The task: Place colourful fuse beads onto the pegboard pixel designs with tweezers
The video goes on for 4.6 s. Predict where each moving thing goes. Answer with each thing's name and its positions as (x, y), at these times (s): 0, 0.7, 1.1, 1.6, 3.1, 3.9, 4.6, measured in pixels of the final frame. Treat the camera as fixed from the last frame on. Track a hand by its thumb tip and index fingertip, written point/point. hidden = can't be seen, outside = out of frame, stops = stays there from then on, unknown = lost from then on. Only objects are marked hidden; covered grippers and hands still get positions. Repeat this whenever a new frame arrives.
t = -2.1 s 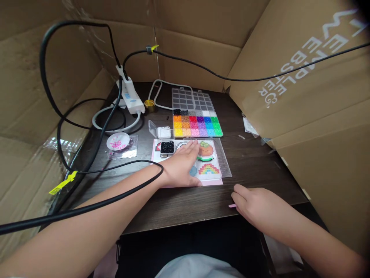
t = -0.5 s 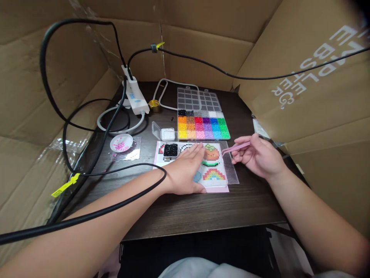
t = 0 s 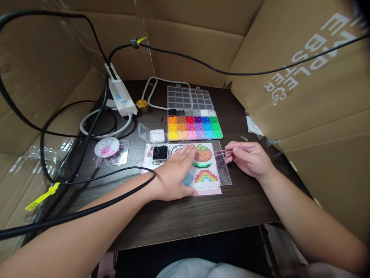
pink tweezers: (231, 151) (226, 156) (226, 156) (226, 156) (169, 142) (226, 149) (226, 150)
right hand: (233, 150)/(226, 148) (225, 155)/(221, 157) (225, 156)/(221, 158) (225, 155)/(222, 156) (157, 147)/(158, 149) (224, 150)/(220, 148) (220, 152)/(219, 151)

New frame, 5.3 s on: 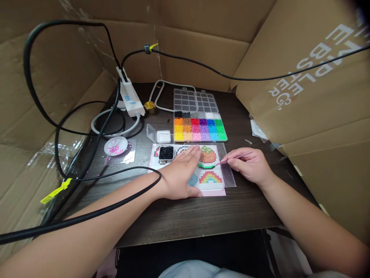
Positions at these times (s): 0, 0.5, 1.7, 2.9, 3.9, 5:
pink tweezers: (232, 159) (232, 159) (192, 136) (240, 157) (231, 158) (230, 157)
right hand: (225, 161)/(224, 161) (225, 161)/(223, 161) (185, 138)/(186, 141) (236, 157)/(233, 154) (225, 159)/(222, 162) (227, 158)/(224, 159)

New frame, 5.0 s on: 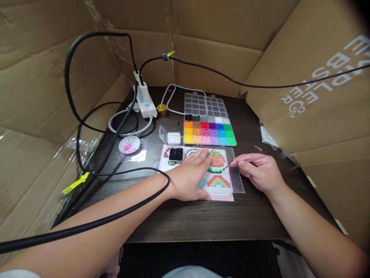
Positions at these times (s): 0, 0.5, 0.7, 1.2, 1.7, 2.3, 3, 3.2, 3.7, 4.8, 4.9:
pink tweezers: (240, 161) (204, 139) (191, 141) (192, 142) (242, 164) (241, 167) (240, 167) (240, 167) (237, 155) (243, 154) (243, 163)
right hand: (237, 162)/(233, 163) (196, 140)/(195, 143) (181, 144)/(180, 149) (182, 143)/(183, 149) (238, 164)/(234, 164) (235, 166)/(232, 170) (234, 166)/(231, 169) (235, 166)/(231, 169) (230, 155)/(227, 155) (232, 154)/(230, 157) (237, 162)/(234, 164)

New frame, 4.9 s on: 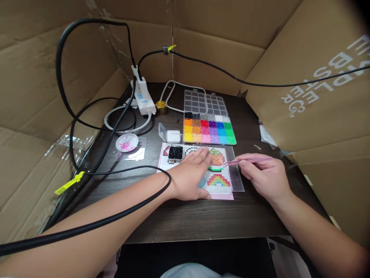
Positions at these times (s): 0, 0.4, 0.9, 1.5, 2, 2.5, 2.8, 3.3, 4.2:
pink tweezers: (243, 161) (244, 167) (243, 167) (243, 166) (208, 140) (193, 142) (228, 142) (242, 165) (241, 168)
right hand: (238, 161)/(234, 162) (239, 166)/(235, 168) (234, 167)/(231, 168) (236, 166)/(232, 167) (197, 142)/(195, 146) (182, 144)/(180, 147) (217, 143)/(214, 144) (236, 166)/(232, 166) (234, 166)/(230, 168)

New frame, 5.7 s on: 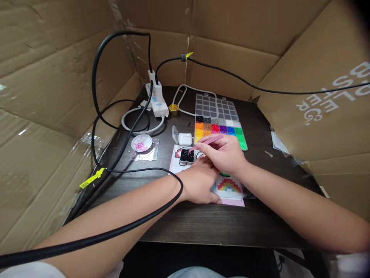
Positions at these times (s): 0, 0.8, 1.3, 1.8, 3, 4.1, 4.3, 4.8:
pink tweezers: (206, 142) (259, 179) (253, 182) (254, 180) (255, 182) (201, 145) (202, 145) (217, 144)
left hand: (221, 204)/(225, 163) (220, 202)/(222, 160) (219, 202)/(222, 160) (219, 202)/(223, 160) (220, 203)/(223, 160) (221, 203)/(232, 166) (221, 203)/(229, 165) (222, 205)/(226, 164)
right hand: (196, 144)/(195, 149) (246, 176)/(247, 173) (244, 176)/(243, 176) (243, 177)/(243, 174) (244, 177)/(244, 174) (193, 143)/(195, 150) (194, 143)/(195, 150) (205, 143)/(205, 146)

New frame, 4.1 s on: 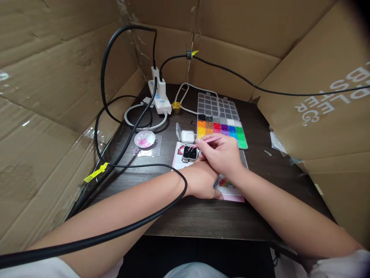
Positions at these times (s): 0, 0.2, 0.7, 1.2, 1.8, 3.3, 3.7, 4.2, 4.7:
pink tweezers: (205, 141) (205, 141) (220, 141) (257, 176) (254, 179) (254, 179) (253, 151) (206, 142) (205, 143)
left hand: (223, 198)/(233, 163) (223, 199)/(230, 163) (223, 200)/(227, 161) (222, 200)/(224, 158) (221, 198)/(223, 158) (222, 199)/(225, 158) (222, 199)/(230, 157) (222, 198)/(229, 164) (223, 199)/(228, 165)
right hand: (197, 139)/(198, 146) (198, 140)/(199, 147) (209, 140)/(209, 143) (245, 170)/(243, 171) (241, 175)/(243, 170) (243, 173)/(243, 170) (238, 144)/(234, 152) (198, 140)/(199, 146) (198, 141)/(200, 147)

